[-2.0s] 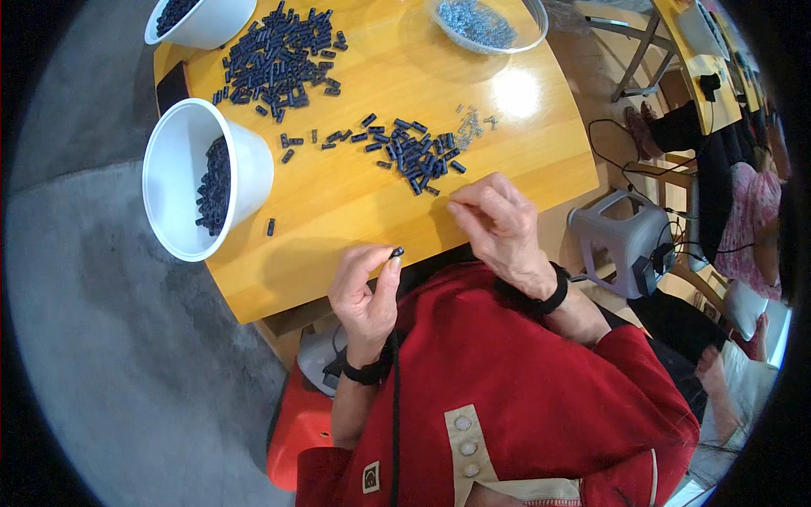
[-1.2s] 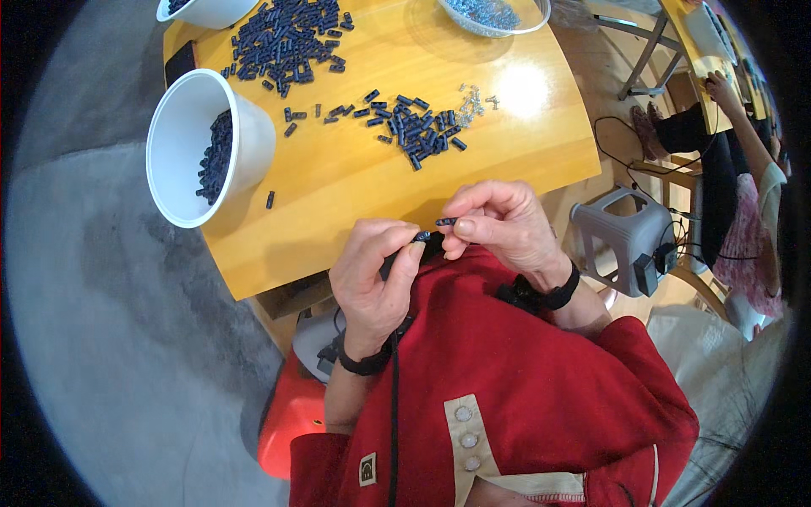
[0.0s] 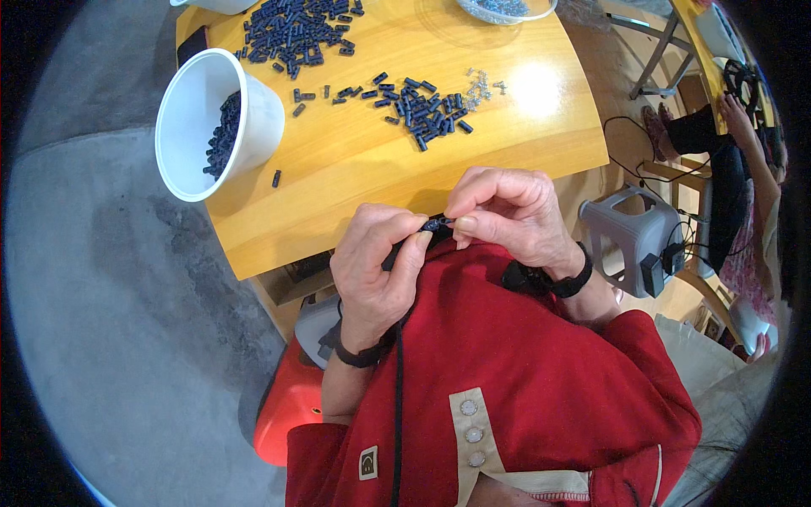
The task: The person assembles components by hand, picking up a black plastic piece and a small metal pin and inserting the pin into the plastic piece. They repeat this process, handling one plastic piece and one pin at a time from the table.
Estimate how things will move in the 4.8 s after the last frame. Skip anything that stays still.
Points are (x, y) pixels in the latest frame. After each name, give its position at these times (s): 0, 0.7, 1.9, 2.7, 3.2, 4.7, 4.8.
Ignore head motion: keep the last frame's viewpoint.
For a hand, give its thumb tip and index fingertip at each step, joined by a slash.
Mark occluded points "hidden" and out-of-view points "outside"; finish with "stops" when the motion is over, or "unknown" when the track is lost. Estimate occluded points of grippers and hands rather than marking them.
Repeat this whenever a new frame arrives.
black plastic shell piece: (428, 224) (439, 229) hidden (296, 198) (282, 187) stops
left hand: (418, 232)/(420, 221) (421, 233)/(428, 223) (436, 237)/(440, 216) (302, 204)/(294, 199) (289, 191)/(279, 183) (415, 215)/(418, 199) (420, 217)/(421, 199)
right hand: (461, 221)/(454, 216) (457, 231)/(454, 228) (453, 237)/(427, 241) (438, 204)/(430, 197) (444, 170)/(452, 168) (430, 205)/(431, 207) (427, 211)/(430, 213)

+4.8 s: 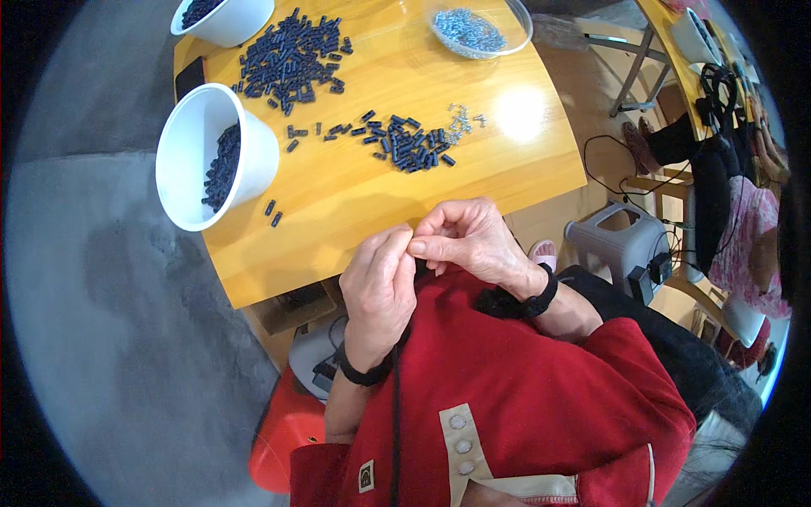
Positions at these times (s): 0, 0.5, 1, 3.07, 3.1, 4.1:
black plastic shell piece: hidden (412, 229) (397, 221) (384, 251) (383, 248) (396, 249)
left hand: (407, 246)/(408, 230) (406, 240)/(403, 223) (391, 228)/(388, 216) (380, 259)/(378, 249) (377, 258)/(375, 247) (387, 257)/(384, 246)
right hand: (414, 241)/(417, 242) (419, 226)/(420, 235) (462, 108)/(467, 105) (396, 190)/(400, 183) (395, 177)/(398, 171) (428, 239)/(415, 230)

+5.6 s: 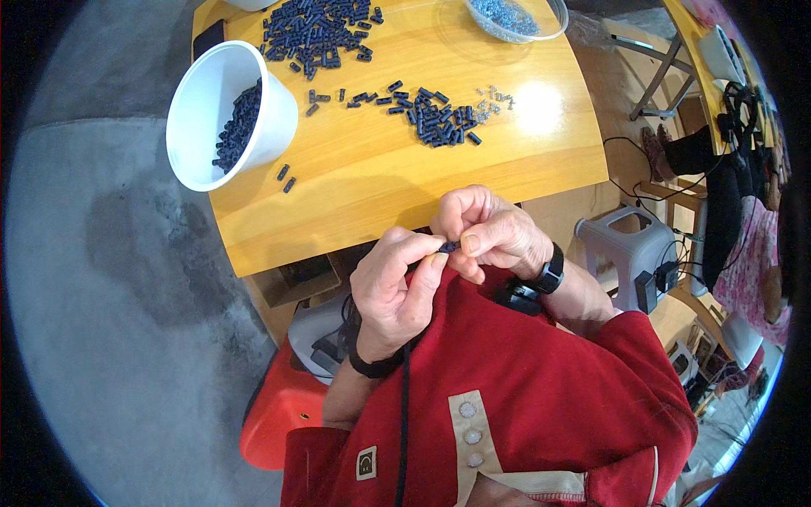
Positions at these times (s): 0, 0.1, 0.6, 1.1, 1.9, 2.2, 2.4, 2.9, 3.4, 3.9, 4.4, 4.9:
black plastic shell piece: (446, 247) (442, 242) (446, 247) (399, 219) (341, 184) (324, 171) stops
black plastic shell piece: (474, 138) (474, 138) (474, 138) (474, 138) (474, 138) (473, 137) (471, 141) (457, 222) (441, 209) (427, 198) (423, 194) (433, 202)
small metal pin: hidden hidden hidden hidden hidden hidden hidden hidden hidden hidden (508, 105) (498, 143)
left hand: (438, 252)/(436, 241) (435, 247)/(433, 236) (431, 252)/(435, 239) (433, 258)/(436, 244) (339, 193)/(333, 183) (326, 178)/(319, 173) (321, 177)/(314, 170) (429, 227)/(433, 205) (418, 221)/(428, 208) (416, 208)/(414, 202) (412, 207)/(411, 198) (420, 213)/(419, 205)
right hand: (466, 238)/(453, 238) (466, 223)/(444, 228) (457, 246)/(430, 250) (436, 265)/(436, 261) (453, 188)/(461, 183) (479, 149)/(484, 142) (479, 152)/(484, 145) (475, 216)/(459, 212) (439, 216)/(436, 220) (472, 148)/(469, 148) (519, 118)/(519, 109) (513, 123)/(517, 116)

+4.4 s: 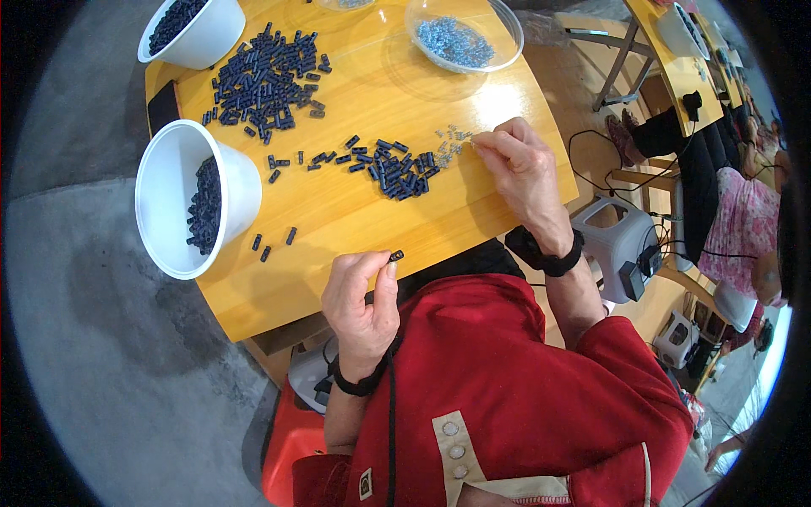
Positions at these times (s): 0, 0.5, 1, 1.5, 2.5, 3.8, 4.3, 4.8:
black plastic shell piece: (395, 256) (406, 263) (416, 290) (417, 291) (365, 271) (395, 282) (406, 288) (412, 291)
small metal pin: (470, 139) (464, 186) (453, 252) (425, 286) hidden hidden hidden hidden
black plastic insert piece: hidden hidden hidden hidden (352, 155) (416, 275) (422, 282) (421, 289)
left hand: (387, 264)/(384, 257) (396, 270)/(393, 263) (404, 293)/(402, 285) (404, 295)/(404, 289) (364, 276)/(361, 272) (387, 286)/(385, 277) (396, 291)/(393, 283) (404, 292)/(402, 291)
right hand: (482, 151)/(481, 141) (477, 160)/(480, 152) (464, 246)/(453, 243) (433, 288)/(433, 284) (365, 170)/(368, 164) (427, 271)/(419, 260) (435, 283)/(434, 274) (428, 292)/(427, 285)

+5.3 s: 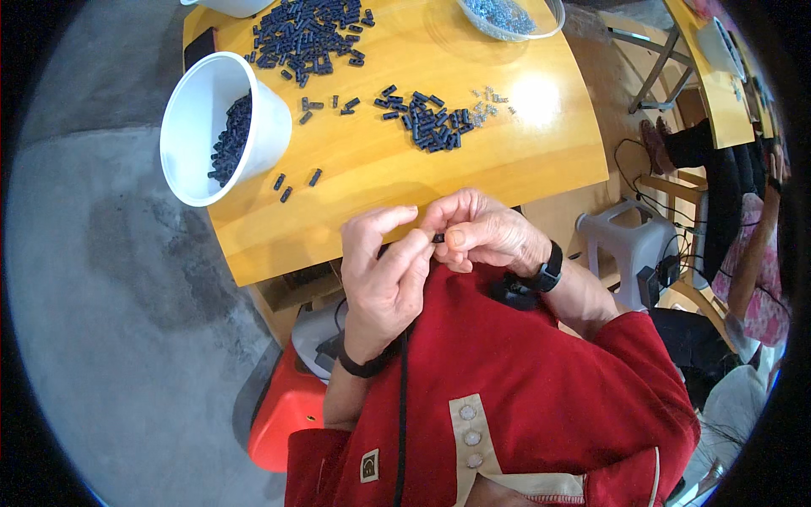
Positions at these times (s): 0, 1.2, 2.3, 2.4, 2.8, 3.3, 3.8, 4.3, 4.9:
black plastic shell piece: (438, 238) (393, 223) (298, 180) (296, 178) (294, 183) (294, 183) (294, 183) hidden hidden
black plastic shell piece: hidden hidden hidden hidden hidden (449, 167) (449, 167) (301, 148) (296, 145)
left hand: (423, 246)/(424, 233) (384, 230)/(382, 220) (319, 182)/(312, 173) (315, 182)/(307, 173) (321, 193)/(311, 178) (415, 220)/(415, 201) (374, 202)/(373, 189) (319, 177)/(305, 157) (315, 174)/(299, 154)
right hand: (448, 235)/(425, 237) (408, 232)/(408, 229) (478, 169)/(482, 172) (480, 162)/(485, 162) (460, 157)/(461, 137) (459, 187)/(466, 176) (436, 193)/(437, 182) (417, 194)/(417, 187) (420, 191)/(421, 182)

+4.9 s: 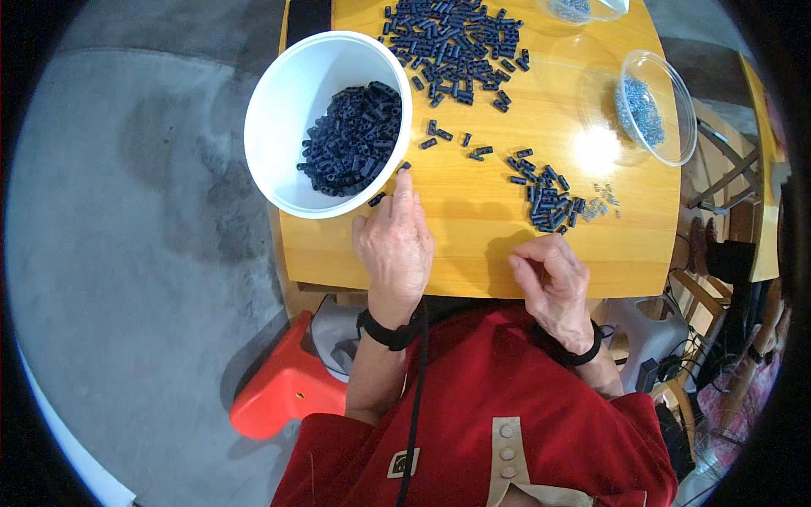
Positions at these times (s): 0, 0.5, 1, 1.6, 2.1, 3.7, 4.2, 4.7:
black plastic shell piece: (405, 166) (425, 190) (430, 190) (509, 292) (523, 309) (519, 300) (527, 317) (529, 316)
left hand: (411, 199)/(401, 172) (418, 206)/(417, 191) (422, 204)/(417, 192) (493, 291)/(499, 282) (508, 306)/(522, 291) (499, 297)/(505, 291) (512, 318)/(516, 311) (516, 317)/(520, 309)
right hand: (514, 260)/(520, 254) (518, 262)/(522, 255) (518, 266)/(524, 260) (511, 301)/(517, 284) (539, 291)/(528, 311) (607, 261)/(600, 260) (567, 310)/(554, 303) (552, 320)/(547, 312)

